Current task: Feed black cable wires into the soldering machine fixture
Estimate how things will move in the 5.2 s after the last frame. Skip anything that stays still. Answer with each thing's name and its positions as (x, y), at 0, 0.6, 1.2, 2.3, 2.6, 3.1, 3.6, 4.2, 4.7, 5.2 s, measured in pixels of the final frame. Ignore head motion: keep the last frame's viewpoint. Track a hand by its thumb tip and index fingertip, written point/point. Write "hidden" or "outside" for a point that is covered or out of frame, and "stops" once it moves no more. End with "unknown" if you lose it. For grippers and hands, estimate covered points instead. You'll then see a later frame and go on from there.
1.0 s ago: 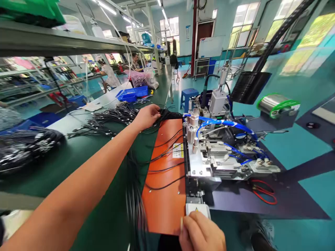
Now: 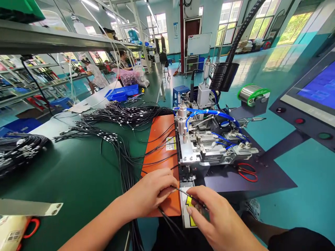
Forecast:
left hand: (170, 189)/(178, 193) (191, 187)/(195, 191) (187, 184)/(190, 192) (188, 184)/(188, 194) (189, 185)/(186, 194) (188, 187)/(187, 195) (189, 186)/(189, 194) stops
right hand: (192, 207)/(187, 204) (205, 192)/(205, 182) (204, 194)/(201, 180) (203, 196)/(197, 179) (203, 194)/(197, 180) (199, 187)/(195, 190) (203, 181)/(201, 182) (197, 181)/(195, 184) (197, 183)/(197, 190) (202, 180)/(199, 187)

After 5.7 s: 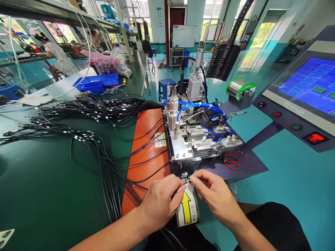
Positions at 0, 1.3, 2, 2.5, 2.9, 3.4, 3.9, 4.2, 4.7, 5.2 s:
black cable with stripped end: (148, 189) (146, 181) stops
left hand: (183, 188)/(183, 193) (174, 182)/(183, 177) (173, 182)/(183, 177) (174, 181)/(182, 176) stops
right hand: (191, 177)/(191, 185) (189, 169)/(189, 177) (189, 169)/(189, 177) (190, 168)/(189, 177) (190, 169)/(189, 177) (191, 168)/(187, 173) (190, 169)/(188, 174) (190, 169)/(188, 174) (191, 169)/(189, 175) (188, 173)/(188, 183)

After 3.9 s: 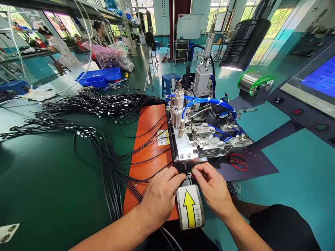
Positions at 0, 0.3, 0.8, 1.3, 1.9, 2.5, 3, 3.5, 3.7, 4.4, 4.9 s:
black cable with stripped end: (147, 182) (147, 182) (147, 182) (146, 182) (146, 183) (146, 182) (145, 182) (150, 171) stops
black cable with stripped end: hidden hidden hidden hidden hidden hidden hidden (152, 205) (154, 197) (150, 201) (149, 204)
left hand: (179, 181)/(186, 178) (179, 182)/(187, 178) (179, 182)/(186, 178) (179, 182)/(186, 179) (180, 182)/(186, 179) (177, 181)/(180, 181) (173, 183)/(178, 180) (190, 203)/(197, 193) (197, 207)/(206, 205) (191, 190)/(192, 197) (189, 188)/(187, 200)
right hand: (195, 169)/(192, 175) (195, 170)/(192, 175) (196, 170)/(194, 176) (193, 175)/(193, 184) (196, 173)/(196, 182) (194, 170)/(194, 179) (199, 180)/(199, 189) (198, 227)/(198, 237) (202, 202)/(200, 205) (206, 190)/(205, 178) (203, 192)/(199, 178)

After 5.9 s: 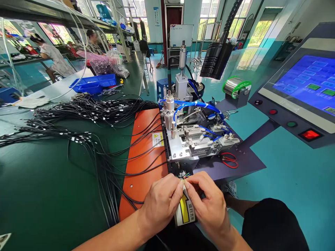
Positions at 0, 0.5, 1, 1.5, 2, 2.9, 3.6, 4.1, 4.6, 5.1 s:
black cable with stripped end: (144, 202) (144, 202) (143, 203) (141, 204) (140, 208) (140, 208) (140, 207) (140, 201) stops
left hand: (182, 184)/(178, 197) (182, 186)/(178, 198) (184, 187)/(178, 199) (185, 189)/(177, 203) (183, 187)/(184, 197) (186, 187)/(186, 200) (183, 187)/(185, 192) (177, 181)/(183, 177) (174, 179)/(181, 177) (174, 179)/(181, 177)
right hand: (190, 184)/(187, 187) (189, 178)/(185, 174) (191, 179)/(187, 180) (191, 181)/(190, 188) (192, 182)/(192, 193) (194, 183)/(194, 194) (193, 178)/(193, 187) (190, 170)/(189, 178) stops

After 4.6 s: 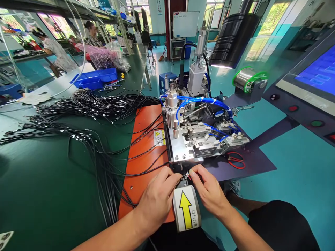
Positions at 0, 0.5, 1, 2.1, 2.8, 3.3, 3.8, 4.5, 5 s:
black cable with stripped end: (139, 204) (139, 204) (139, 204) (138, 205) (138, 205) (138, 205) (138, 205) (137, 202) (145, 194)
left hand: (176, 183)/(184, 180) (176, 182)/(183, 179) (176, 184)/(184, 180) (177, 185)/(185, 181) (178, 185)/(185, 181) (178, 185)/(185, 180) (176, 186)/(184, 181) (170, 186)/(176, 182) (195, 223)/(204, 209)
right hand: (192, 172)/(191, 181) (192, 171)/(192, 181) (191, 171)/(193, 181) (193, 172)/(188, 175) (189, 177)/(190, 186) (191, 173)/(192, 183) (189, 169)/(190, 179) (190, 208)/(192, 216) (187, 241)/(186, 250)

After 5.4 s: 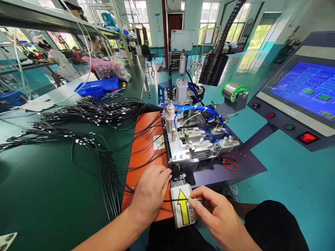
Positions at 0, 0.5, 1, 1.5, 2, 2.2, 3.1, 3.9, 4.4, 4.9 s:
black cable with stripped end: (144, 177) (149, 164) (148, 164) (146, 164) (142, 169) (142, 168) (138, 167) (147, 163) stops
black cable with stripped end: (165, 201) (167, 200) (170, 199) (172, 201) (162, 204) (160, 203) (155, 201) (148, 201) stops
left hand: (171, 178)/(173, 179) (167, 171)/(168, 176) (169, 169)/(168, 172) (168, 168)/(167, 173) (166, 165)/(167, 165) (163, 167)/(167, 168) (165, 173)/(171, 170) (184, 188)/(187, 191) (181, 186)/(185, 189) (181, 186)/(184, 192)
right hand: (191, 199)/(190, 207) (193, 200)/(191, 208) (195, 202)/(195, 211) (196, 204)/(197, 214) (195, 206)/(193, 213) (195, 206)/(193, 213) (190, 201)/(191, 208) (197, 190)/(195, 182) (195, 189)/(193, 179) (195, 193)/(188, 179)

